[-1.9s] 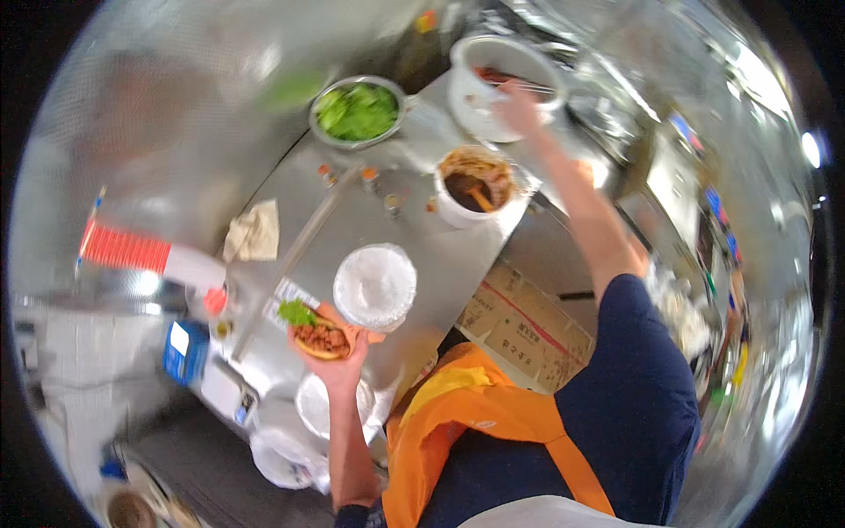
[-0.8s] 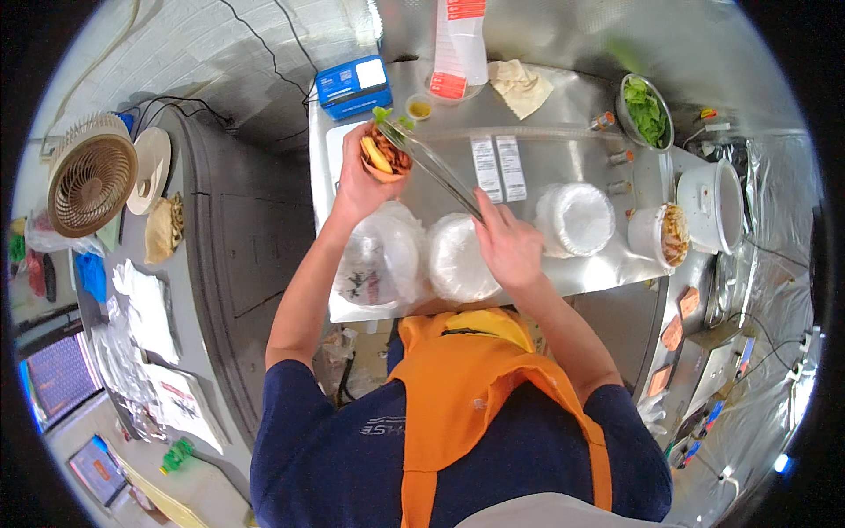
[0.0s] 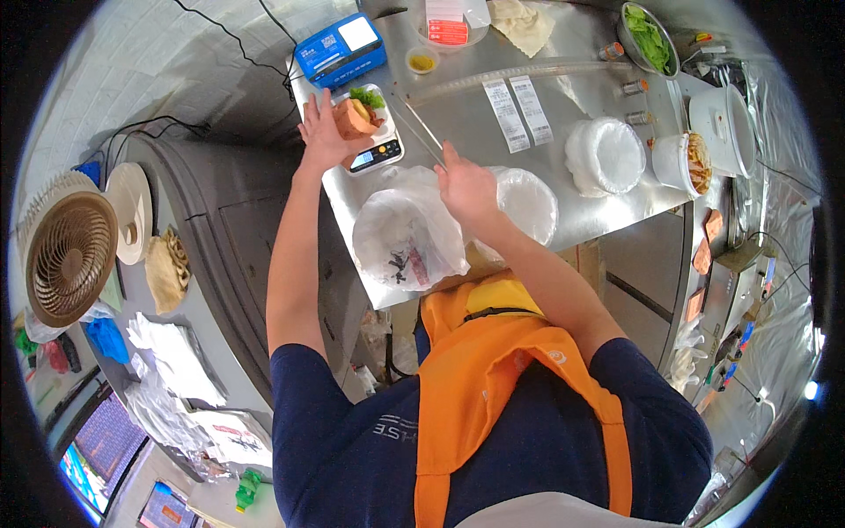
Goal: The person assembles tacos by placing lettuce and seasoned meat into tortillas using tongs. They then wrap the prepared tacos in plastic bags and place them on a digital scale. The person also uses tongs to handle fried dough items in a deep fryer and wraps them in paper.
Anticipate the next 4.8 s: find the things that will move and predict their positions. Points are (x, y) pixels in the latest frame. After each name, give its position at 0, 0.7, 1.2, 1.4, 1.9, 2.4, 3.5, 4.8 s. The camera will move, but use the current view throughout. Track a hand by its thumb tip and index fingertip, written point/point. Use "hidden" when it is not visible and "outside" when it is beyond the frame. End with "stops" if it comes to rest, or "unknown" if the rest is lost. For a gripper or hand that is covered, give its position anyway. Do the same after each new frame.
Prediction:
filled bun in orange paper sleeve: (354, 117) (356, 117) (348, 113) (354, 105) (339, 111) (316, 130) (653, 155) (617, 152)
metal tongs: (422, 132) (425, 133) (427, 128) (435, 152) (448, 132) (427, 142) (758, 169) (659, 184)
left hand: (370, 141)/(326, 90) (363, 144)/(333, 87) (372, 129)/(323, 87) (389, 118)/(325, 82) (376, 119)/(308, 94) (350, 134)/(282, 116) (662, 178)/(645, 118) (620, 169)/(613, 135)
right hand: (441, 170)/(448, 145) (447, 172)/(454, 153) (463, 182)/(470, 150) (476, 200)/(480, 168) (486, 180)/(487, 175) (453, 177)/(461, 163) (752, 188)/(752, 186) (681, 216)/(678, 203)

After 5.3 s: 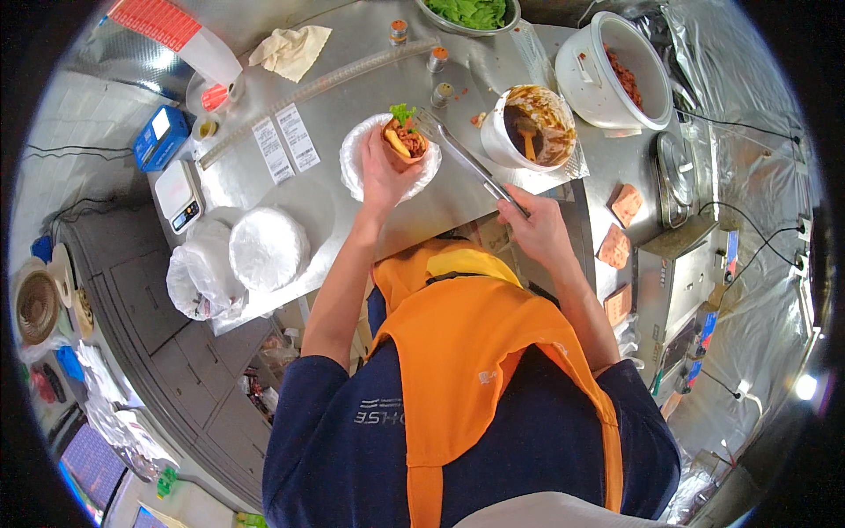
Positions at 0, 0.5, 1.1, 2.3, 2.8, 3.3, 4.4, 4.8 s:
filled bun in orange paper sleeve: (626, 203) (626, 203) (626, 203) (626, 191) (511, 165) (487, 149) (512, 126) (491, 143)
metal tongs: (471, 162) (528, 153) hidden (638, 82) stops
orange-handled sauce brush: (528, 141) (528, 141) (528, 141) (528, 141) (512, 147) (513, 110) (567, 107) (500, 120)
left hand: (420, 163)/(383, 124) (411, 162)/(379, 132) (601, 216)/(594, 192) (623, 215)/(627, 152) (542, 191)/(499, 135) (511, 173)/(476, 128) (519, 143)/(503, 92) (508, 163)/(483, 118)
right hand: (503, 202)/(503, 186) (545, 195)/(545, 180) (673, 115)/(672, 117) (688, 154)/(689, 149) (522, 142)/(515, 139) (510, 104)/(508, 114) (577, 110)/(578, 113) (502, 122)/(507, 128)

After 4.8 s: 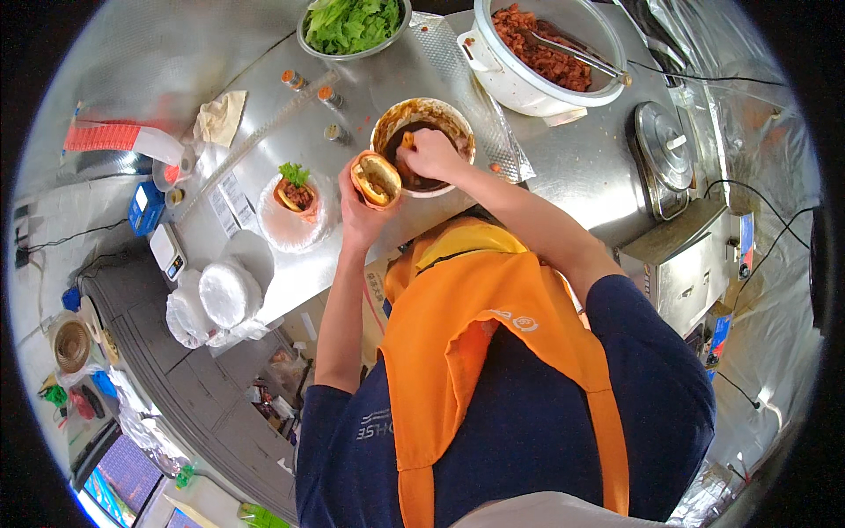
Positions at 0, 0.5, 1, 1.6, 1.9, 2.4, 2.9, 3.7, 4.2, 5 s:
filled bun in orange paper sleeve: (376, 181) (383, 166) (394, 164) (367, 173) (353, 181) (376, 159) (362, 167) (377, 154) (347, 95) (347, 100)
metal tongs: (576, 53) (576, 53) (576, 53) (576, 53) (576, 53) (576, 53) (564, 45) (365, 34) (378, 20) (378, 11)
orange-handled sauce brush: (408, 143) (458, 114) (424, 134) (447, 108) (422, 137) (447, 106) (429, 131) stops
left hand: (403, 195)/(363, 157) (405, 186)/(360, 138) (412, 181)/(373, 133) (401, 192)/(352, 144) (394, 202)/(336, 151) (392, 177)/(352, 136) (392, 187)/(342, 144) (420, 171)/(351, 130) (382, 106)/(327, 88) (382, 109)/(326, 93)
right hand: (399, 149)/(413, 151) (479, 101)/(464, 103) (420, 137)/(425, 132) (448, 101)/(452, 109) (420, 142)/(431, 141) (450, 106)/(447, 101) (571, 55)/(590, 37) (385, 49)/(390, 57) (408, 41)/(411, 48) (406, 31)/(407, 36)

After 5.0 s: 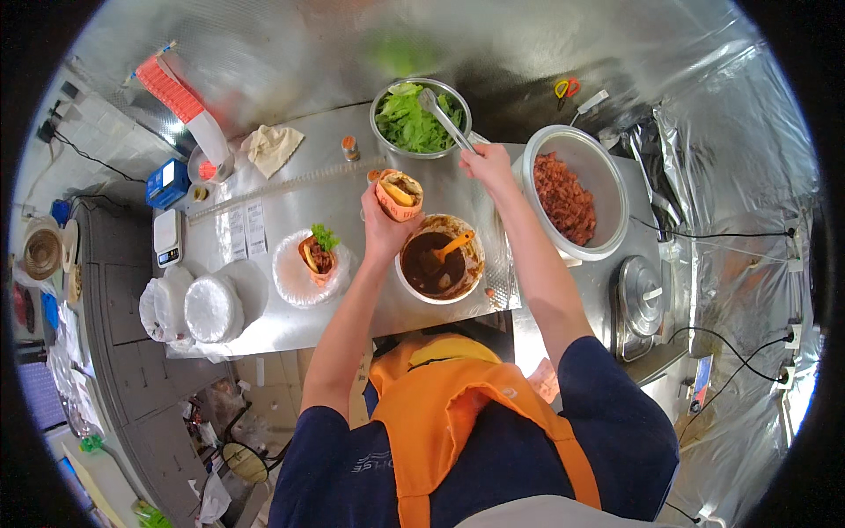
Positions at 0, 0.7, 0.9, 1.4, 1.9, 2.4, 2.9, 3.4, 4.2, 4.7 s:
filled bun in orange paper sleeve: (399, 195) (430, 152) (449, 156) (485, 191) (494, 194) (537, 172) (565, 173) (521, 142) (566, 172) (558, 173)
metal tongs: (449, 124) (515, 191) (567, 192) (568, 199) (568, 197) (636, 205) (641, 215) (578, 203) (635, 218) (641, 208)
left hand: (421, 214)/(381, 179) (457, 177)/(414, 127) (468, 185)/(434, 126) (505, 225)/(476, 162) (513, 223)/(484, 164) (549, 201)/(520, 132) (568, 198)/(563, 135) (530, 175)/(509, 104) (573, 198)/(563, 132) (568, 197)/(559, 141)
right hand: (465, 153)/(463, 156) (539, 250)/(531, 248) (581, 261)/(580, 247) (566, 225)/(577, 228) (564, 221)/(573, 221) (630, 245)/(627, 253) (631, 258)/(637, 244) (570, 230)/(575, 228) (622, 264)/(622, 258) (628, 249)/(627, 245)

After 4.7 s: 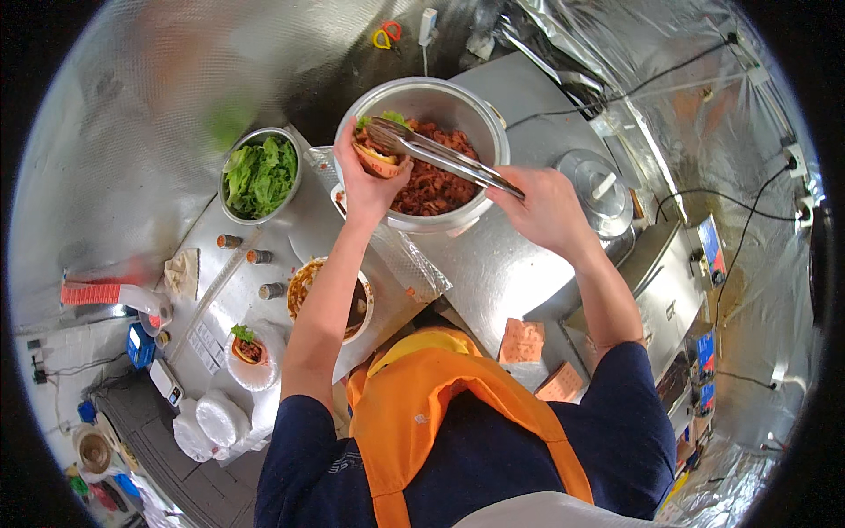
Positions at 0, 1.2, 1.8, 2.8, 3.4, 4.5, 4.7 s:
filled bun in orange paper sleeve: (379, 152) (164, 365) (170, 365) (167, 366) (164, 366) (244, 348) (243, 354)
metal tongs: (442, 156) (162, 372) (172, 379) (172, 370) (170, 384) (370, 333) (536, 344)
left hand: (410, 165)/(355, 121) (177, 367)/(153, 361) (183, 375)/(157, 352) (178, 378)/(152, 352) (175, 373)/(149, 352) (270, 354)/(236, 340) (407, 376)/(405, 346)
right hand: (493, 191)/(495, 185) (187, 375)/(168, 363) (191, 393)/(182, 376) (188, 387)/(187, 378) (187, 399)/(189, 396) (389, 393)/(403, 376) (507, 398)/(528, 383)

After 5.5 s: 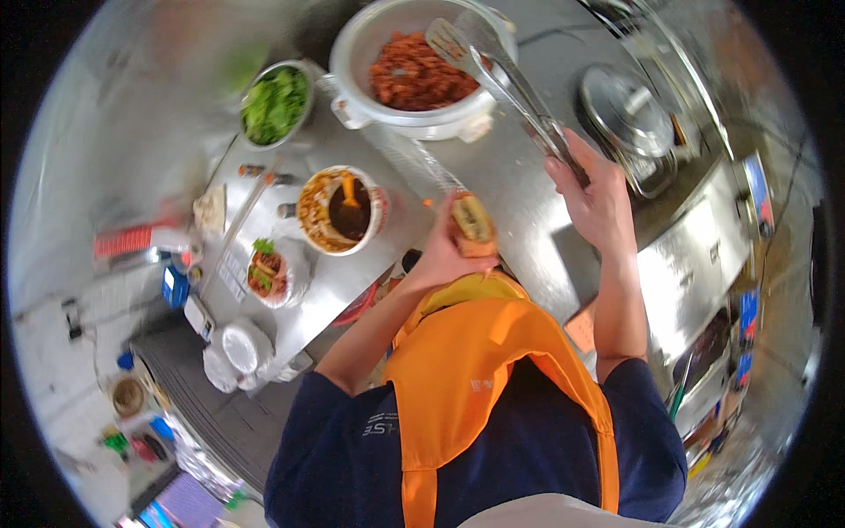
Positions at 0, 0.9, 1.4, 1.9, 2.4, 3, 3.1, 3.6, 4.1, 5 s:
filled bun in orange paper sleeve: (473, 224) (288, 270) (300, 255) (313, 222) (317, 255) (315, 257) (310, 244) (299, 234) (297, 232) (280, 145)
metal tongs: (512, 92) (370, 193) (358, 196) (345, 211) (366, 216) (351, 192) (335, 195) (349, 218) (303, 120) (323, 142)
orange-handled sauce brush: hidden (349, 177) (344, 173) (322, 173) (341, 199) (337, 179) (329, 178) (332, 200) (342, 204) (342, 204)
left hand: (494, 263)/(466, 191) (322, 277)/(274, 246) (331, 258)/(284, 242) (340, 232)/(286, 209) (343, 262)/(299, 242) (339, 259)/(290, 244) (334, 251)/(284, 232) (320, 244)/(273, 221) (330, 239)/(273, 220) (310, 147)/(246, 138)
right hand: (550, 164)/(556, 144) (395, 212)/(405, 210) (405, 224)/(410, 233) (399, 253)/(387, 229) (398, 229)/(406, 223) (399, 217)/(405, 226) (395, 232)/(396, 232) (394, 245)/(393, 230) (329, 136)/(347, 126) (372, 168)/(365, 134)

